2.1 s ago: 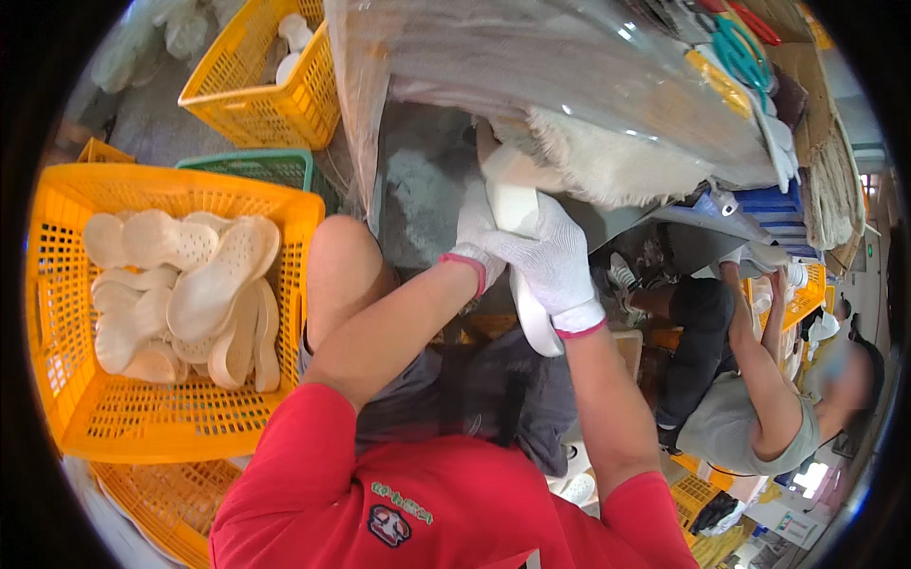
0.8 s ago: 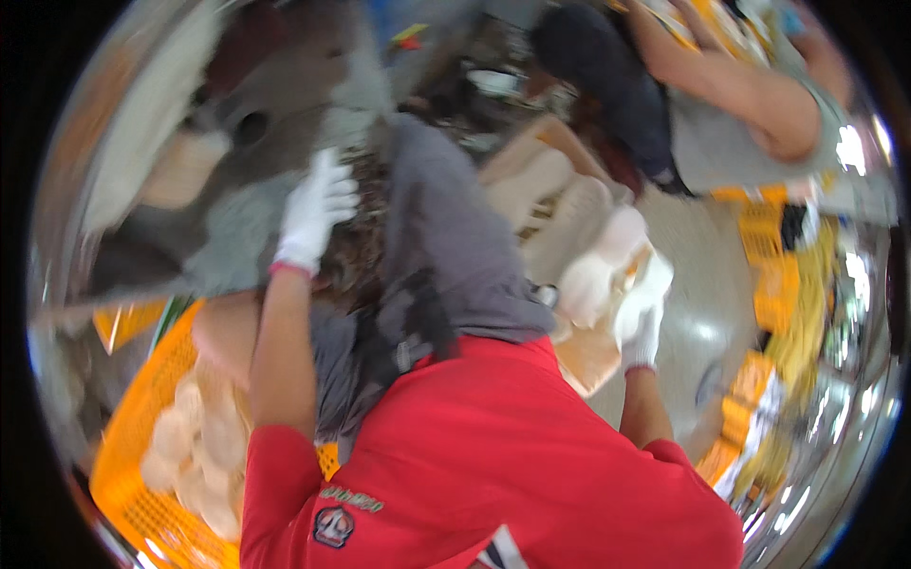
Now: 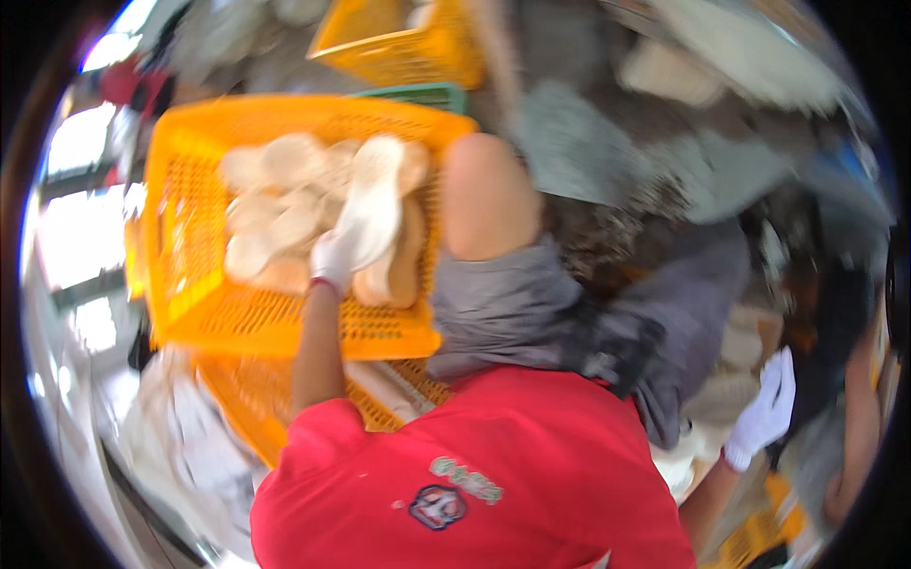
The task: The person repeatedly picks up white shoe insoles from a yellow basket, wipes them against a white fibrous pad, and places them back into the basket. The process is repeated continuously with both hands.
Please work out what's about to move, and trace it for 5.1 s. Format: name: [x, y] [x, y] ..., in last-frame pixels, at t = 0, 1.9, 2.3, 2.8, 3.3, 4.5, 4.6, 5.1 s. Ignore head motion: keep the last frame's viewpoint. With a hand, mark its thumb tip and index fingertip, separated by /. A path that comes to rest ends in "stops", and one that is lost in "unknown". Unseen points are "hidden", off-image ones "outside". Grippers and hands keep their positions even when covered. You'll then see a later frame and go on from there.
white shoe insole: [372, 203] [754, 144] [669, 192] [650, 186] [660, 133] [662, 136] [662, 131] [659, 195]
left hand: [349, 230]/[354, 228] [727, 127]/[707, 120] [693, 161]/[678, 158] [632, 92]/[694, 129] [667, 126]/[645, 106] [639, 103]/[642, 105] [628, 99]/[645, 101] [635, 105]/[667, 122]
right hand: [774, 372]/[783, 353] [752, 172]/[800, 153] [720, 125]/[726, 109] [663, 227]/[666, 181] [646, 145]/[661, 133] [634, 149]/[662, 131] [625, 146]/[646, 129] [622, 202]/[650, 134]

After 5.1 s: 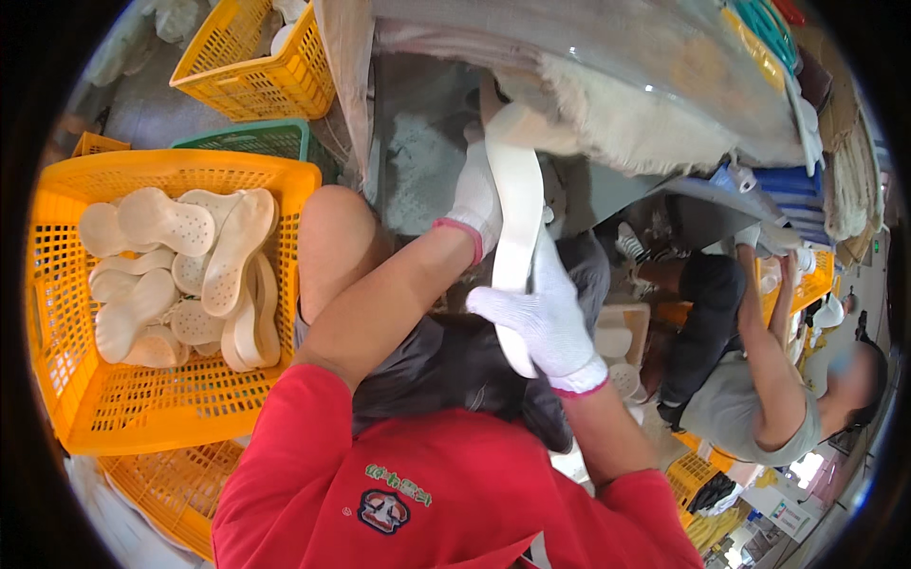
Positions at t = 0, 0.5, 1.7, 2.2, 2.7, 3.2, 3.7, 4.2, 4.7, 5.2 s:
white shoe insole: [518, 228] [547, 255] [527, 244] [606, 297] hidden hidden hidden hidden hidden hidden
white shoe insole: [238, 250] [238, 250] [238, 250] [238, 250] [238, 250] [220, 259] [600, 277] [552, 164] [609, 223] [523, 178]
left hand: [496, 139]/[528, 154] [496, 139]/[531, 142] [481, 144]/[513, 147] [504, 179]/[515, 229] [511, 278]/[497, 266] [221, 302]/[219, 276] [585, 216]/[571, 205] [508, 144]/[459, 136] [589, 167]/[578, 172] [513, 172]/[478, 154]
right hand: [485, 251]/[513, 178] [579, 286]/[587, 247] [531, 286]/[539, 252] [595, 372]/[619, 344] [627, 414]/[633, 411] [666, 338]/[674, 312] [628, 355]/[648, 327] [625, 174]/[615, 159] [603, 242]/[644, 206] [601, 152]/[602, 147]

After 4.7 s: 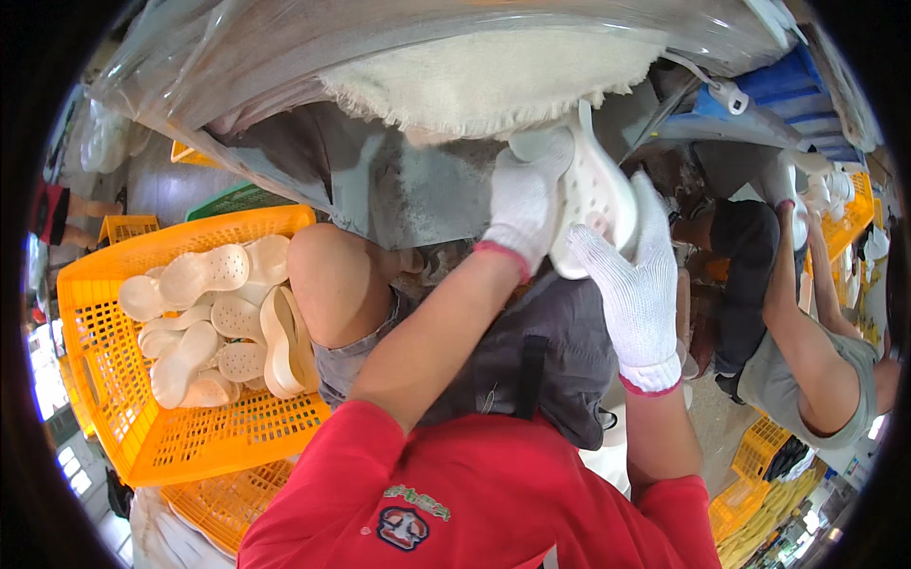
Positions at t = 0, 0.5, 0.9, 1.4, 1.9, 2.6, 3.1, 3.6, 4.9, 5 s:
white shoe insole: [591, 192] [500, 167] [578, 174] [485, 173] [503, 240] [486, 165] [488, 191] [527, 218] [627, 446] hidden
left hand: [556, 136]/[553, 145] [483, 164]/[450, 155] [554, 127]/[564, 138] [451, 116]/[472, 123] [468, 126]/[507, 142] [479, 124]/[491, 121] [448, 126]/[508, 131] [451, 147]/[497, 137] [532, 270]/[548, 250] [542, 285]/[553, 267]
right hand: [576, 217]/[624, 162] [568, 116]/[576, 110] [578, 254]/[563, 194] [477, 199]/[472, 165] [461, 255]/[466, 188] [462, 214]/[487, 172] [469, 258]/[477, 197] [574, 271]/[582, 226] [614, 448]/[632, 436] [645, 398]/[656, 389]

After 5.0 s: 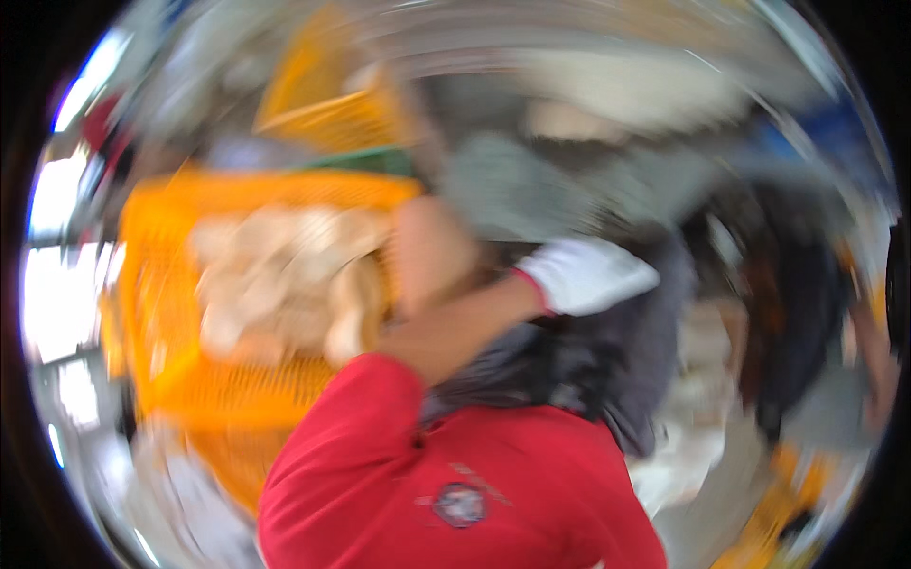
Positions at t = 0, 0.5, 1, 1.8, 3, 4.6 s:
white shoe insole: hidden hidden hidden [359, 312] [652, 257] [605, 161]
large yellow plastic basket: [259, 296] [270, 296] [228, 343] [260, 307] stops
left hand: [629, 288]/[638, 276] [139, 272]/[121, 286] [104, 309]/[99, 306] [325, 240]/[303, 233] [637, 206]/[644, 201] [587, 154]/[558, 147]
right hand: [690, 428]/[701, 421] [715, 292]/[715, 287] [630, 286]/[622, 259] [584, 293]/[584, 279] [666, 348]/[689, 311] [659, 142]/[671, 124]

